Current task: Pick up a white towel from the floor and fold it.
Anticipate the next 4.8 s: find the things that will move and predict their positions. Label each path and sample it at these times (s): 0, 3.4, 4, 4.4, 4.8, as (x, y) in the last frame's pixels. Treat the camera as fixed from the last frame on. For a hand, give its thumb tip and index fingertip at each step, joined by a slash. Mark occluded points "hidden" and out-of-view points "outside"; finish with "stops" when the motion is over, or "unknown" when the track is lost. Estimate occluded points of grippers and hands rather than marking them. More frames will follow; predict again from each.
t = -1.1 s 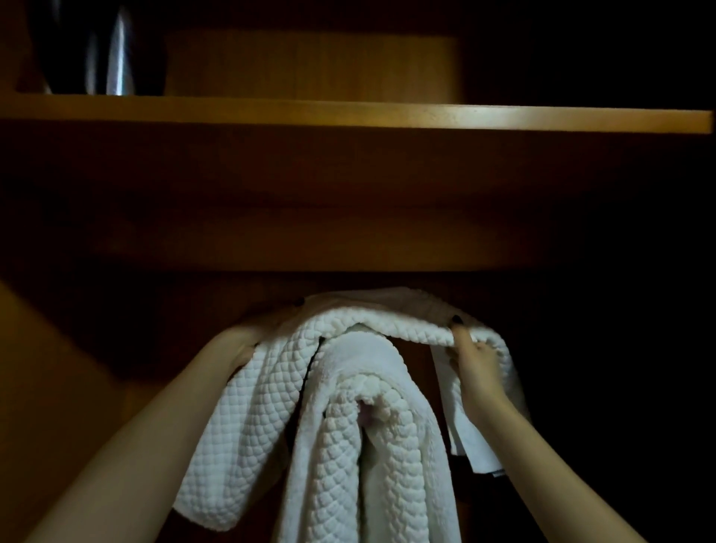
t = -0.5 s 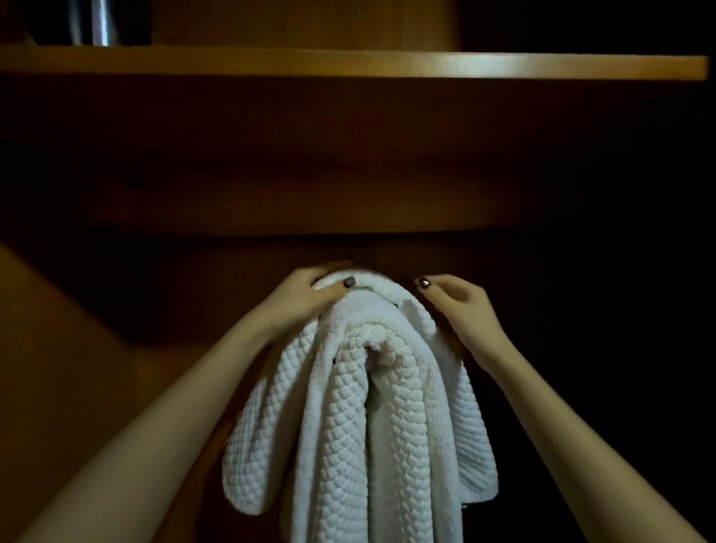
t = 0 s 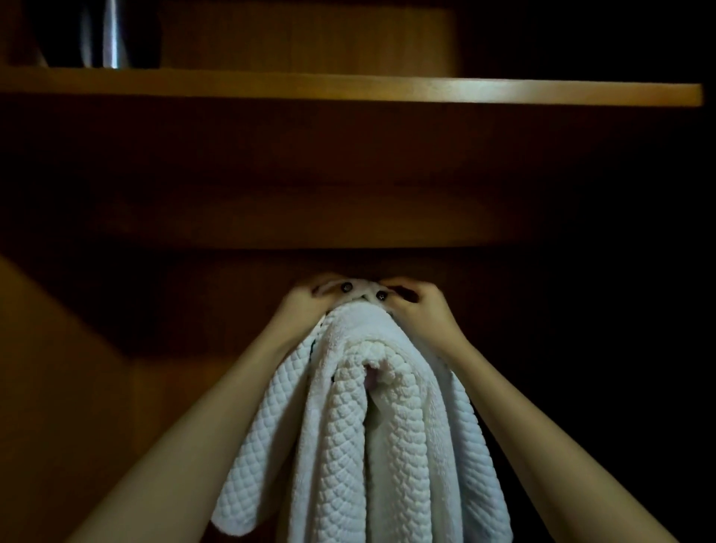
white waffle-textured towel: (364, 291) hidden hidden (406, 330) (438, 440)

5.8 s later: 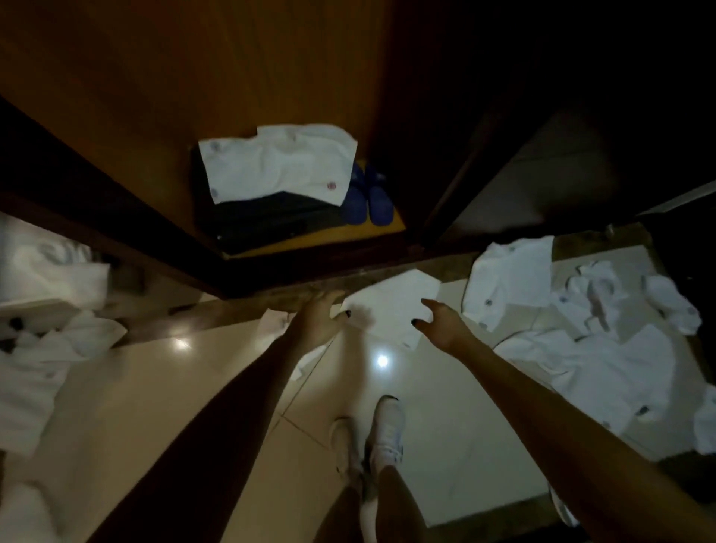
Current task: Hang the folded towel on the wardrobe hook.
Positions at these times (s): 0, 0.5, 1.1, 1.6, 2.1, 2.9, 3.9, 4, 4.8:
small white towel with blue flower: (392, 306) (392, 306) (392, 306) (414, 290) (576, 169) hidden hidden hidden hidden
left hand: (347, 315)/(343, 295) (351, 323)/(343, 315) (356, 320)/(351, 323) (362, 281)/(357, 278) (503, 121)/(551, 50) unknown
right hand: (412, 321)/(424, 300) (408, 343)/(419, 334) (409, 328)/(410, 332) (453, 281)/(449, 284) (637, 81)/(594, 80) unknown

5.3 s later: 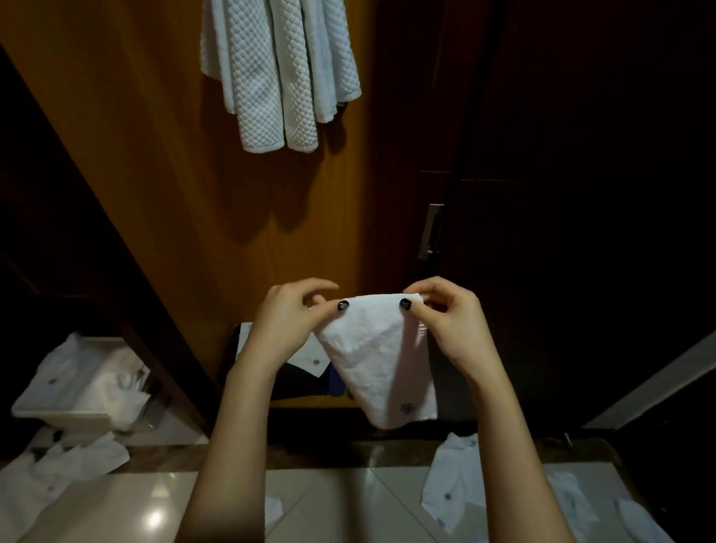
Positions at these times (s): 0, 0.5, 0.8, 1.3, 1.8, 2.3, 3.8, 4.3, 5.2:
small white towel with blue flower: (383, 356) (386, 364) (379, 368) (377, 369) (383, 335) (405, 309) (377, 207) (365, 224) (357, 246)
left hand: (340, 301)/(339, 281) (367, 310)/(373, 312) (368, 314)/(371, 321) (386, 299)/(370, 304) (374, 274)/(373, 270) (385, 241)/(402, 223) (348, 151)/(352, 125) (303, 159)/(300, 133) (300, 190)/(299, 168)
right hand: (406, 300)/(402, 294) (396, 310)/(393, 302) (404, 312)/(403, 308) (389, 294)/(385, 294) (390, 276)/(398, 280) (447, 247)/(434, 247) (424, 292)/(437, 266) (436, 293)/(445, 268) (427, 314)/(435, 319)

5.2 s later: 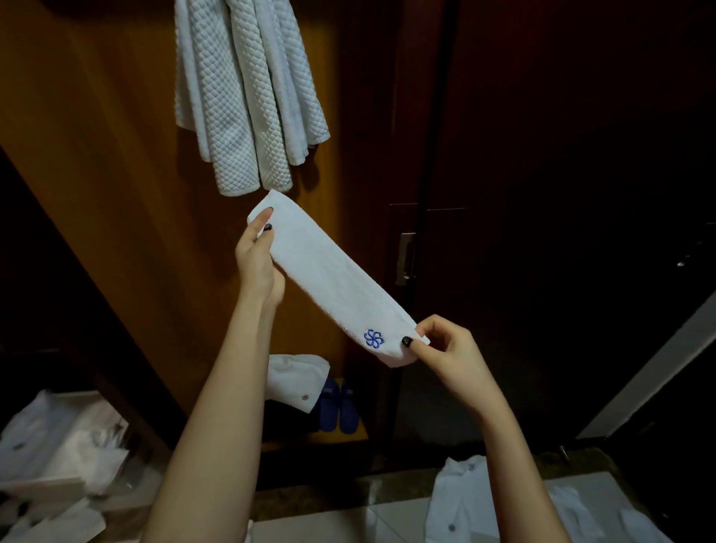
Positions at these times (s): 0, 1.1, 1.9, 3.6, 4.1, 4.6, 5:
small white towel with blue flower: (333, 280) (325, 266) (321, 203) outside outside outside outside
left hand: (276, 230)/(274, 210) (267, 203)/(264, 182) (241, 187)/(234, 161) outside outside outside outside
right hand: (405, 340)/(412, 344) (390, 330)/(397, 340) (408, 218)/(400, 200) outside outside outside outside

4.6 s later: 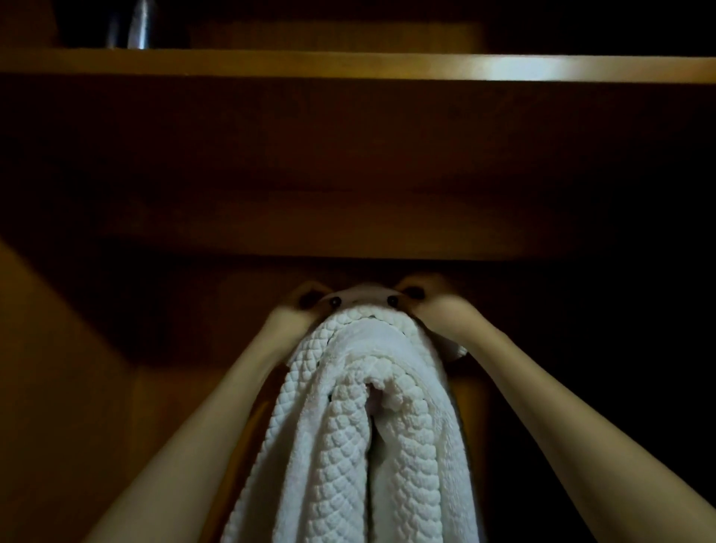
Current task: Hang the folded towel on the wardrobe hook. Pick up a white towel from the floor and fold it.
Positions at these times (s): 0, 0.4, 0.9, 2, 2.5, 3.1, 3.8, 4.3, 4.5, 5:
left hand: (336, 297)/(332, 296) (339, 296)/(341, 295) (326, 297)/(338, 310) unknown
right hand: (389, 295)/(387, 292) (411, 291)/(412, 291) (396, 303)/(394, 325) unknown

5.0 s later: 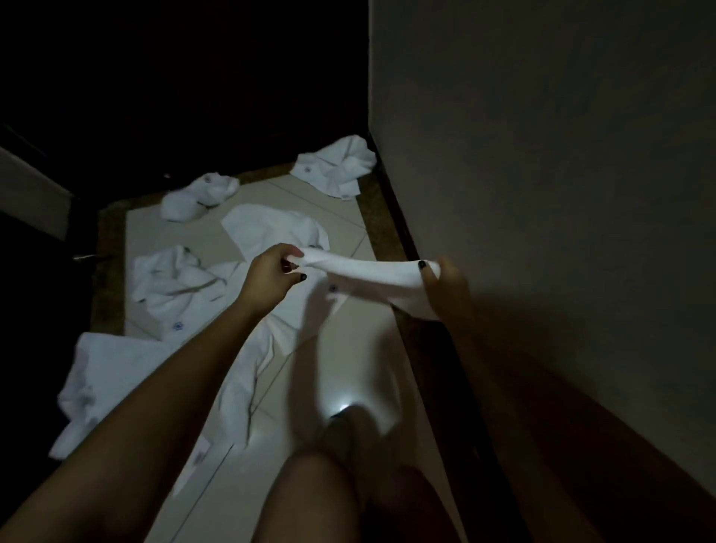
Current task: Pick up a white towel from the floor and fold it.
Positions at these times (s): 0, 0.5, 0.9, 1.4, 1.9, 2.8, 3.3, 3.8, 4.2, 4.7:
small white towel with red flower: (369, 282) (20, 50) hidden hidden hidden hidden hidden hidden hidden hidden
right hand: (425, 264)/(425, 271) outside unknown

